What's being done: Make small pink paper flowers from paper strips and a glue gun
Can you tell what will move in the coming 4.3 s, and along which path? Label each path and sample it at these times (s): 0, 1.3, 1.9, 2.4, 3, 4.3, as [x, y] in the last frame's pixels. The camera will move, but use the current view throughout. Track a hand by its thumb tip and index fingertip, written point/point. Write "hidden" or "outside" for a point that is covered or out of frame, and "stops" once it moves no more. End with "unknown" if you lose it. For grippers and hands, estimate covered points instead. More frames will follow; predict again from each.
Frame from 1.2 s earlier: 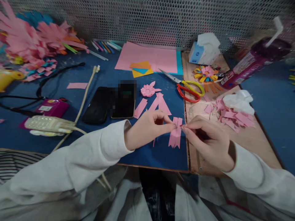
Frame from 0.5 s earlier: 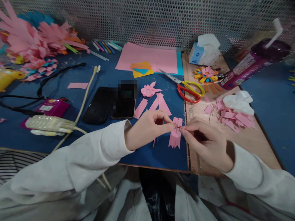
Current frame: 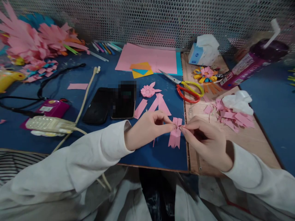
right hand: [182, 130]/[183, 133] [182, 129]/[182, 132] [182, 128]/[183, 131] [181, 128]/[185, 134] [181, 128]/[184, 133] [180, 127]/[179, 127]

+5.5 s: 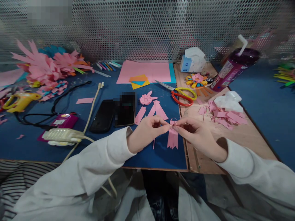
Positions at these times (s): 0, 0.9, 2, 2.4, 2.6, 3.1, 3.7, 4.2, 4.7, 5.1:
left hand: [173, 126]/[168, 131] [173, 125]/[171, 128] [172, 128]/[177, 128] [172, 125]/[173, 126] [173, 127]/[174, 128] [174, 129]/[175, 128] [176, 130]/[175, 128] [175, 129]/[175, 129] [174, 130]/[176, 130] [174, 131]/[175, 132]
right hand: [174, 127]/[173, 127] [175, 126]/[176, 127] [178, 128]/[187, 132] [182, 121]/[182, 125] [180, 131]/[178, 128] [181, 130]/[178, 129] [182, 130]/[178, 130] [181, 131]/[177, 130] [181, 131]/[177, 130] [182, 132]/[178, 133]

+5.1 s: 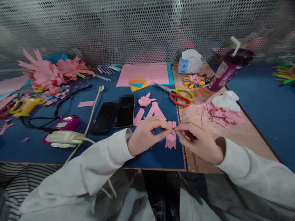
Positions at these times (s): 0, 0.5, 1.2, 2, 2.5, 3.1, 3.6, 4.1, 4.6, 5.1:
thin folded pink paper strip: [173, 130] [173, 130] [173, 131] [173, 131] [174, 131] [174, 132] [176, 140] [178, 144] stops
right hand: [178, 132]/[174, 133] [178, 133]/[174, 134] [178, 132]/[175, 133] [178, 133]/[175, 134] [178, 133]/[175, 134] [178, 135]/[174, 134] [181, 141]/[176, 141] [192, 152]/[179, 149] stops

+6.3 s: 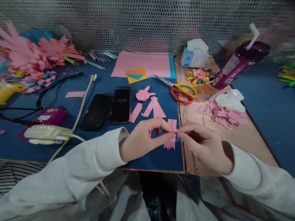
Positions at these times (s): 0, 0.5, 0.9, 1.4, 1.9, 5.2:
thin folded pink paper strip: [176, 133] [176, 131] [176, 135] [178, 153] [178, 164] [179, 160]
left hand: [175, 135]/[173, 137] [175, 134]/[173, 136] [175, 138]/[175, 139] [168, 151]/[171, 155] [164, 164]/[165, 165] [171, 161]/[170, 162]
right hand: [179, 135]/[177, 135] [179, 134]/[176, 131] [180, 140]/[178, 133] [184, 161]/[183, 152] [188, 167]/[188, 162] unknown

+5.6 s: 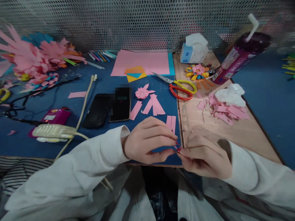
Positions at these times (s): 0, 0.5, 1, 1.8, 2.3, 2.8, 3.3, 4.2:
thin folded pink paper strip: [178, 149] [175, 142] [175, 135] [171, 134] [176, 127] [171, 122] [172, 122] [174, 123]
left hand: [174, 150]/[177, 148] [177, 148]/[174, 147] [176, 141]/[176, 143] [173, 136]/[175, 138] [175, 128]/[175, 136] [173, 127]/[173, 128] [174, 129]/[175, 130] [174, 129]/[175, 129]
right hand: [182, 152]/[181, 155] [177, 138]/[183, 143] [173, 133]/[180, 137] [173, 131]/[174, 134] [184, 141]/[176, 142] [179, 128]/[172, 126] [177, 120]/[173, 118] [178, 119]/[175, 121]

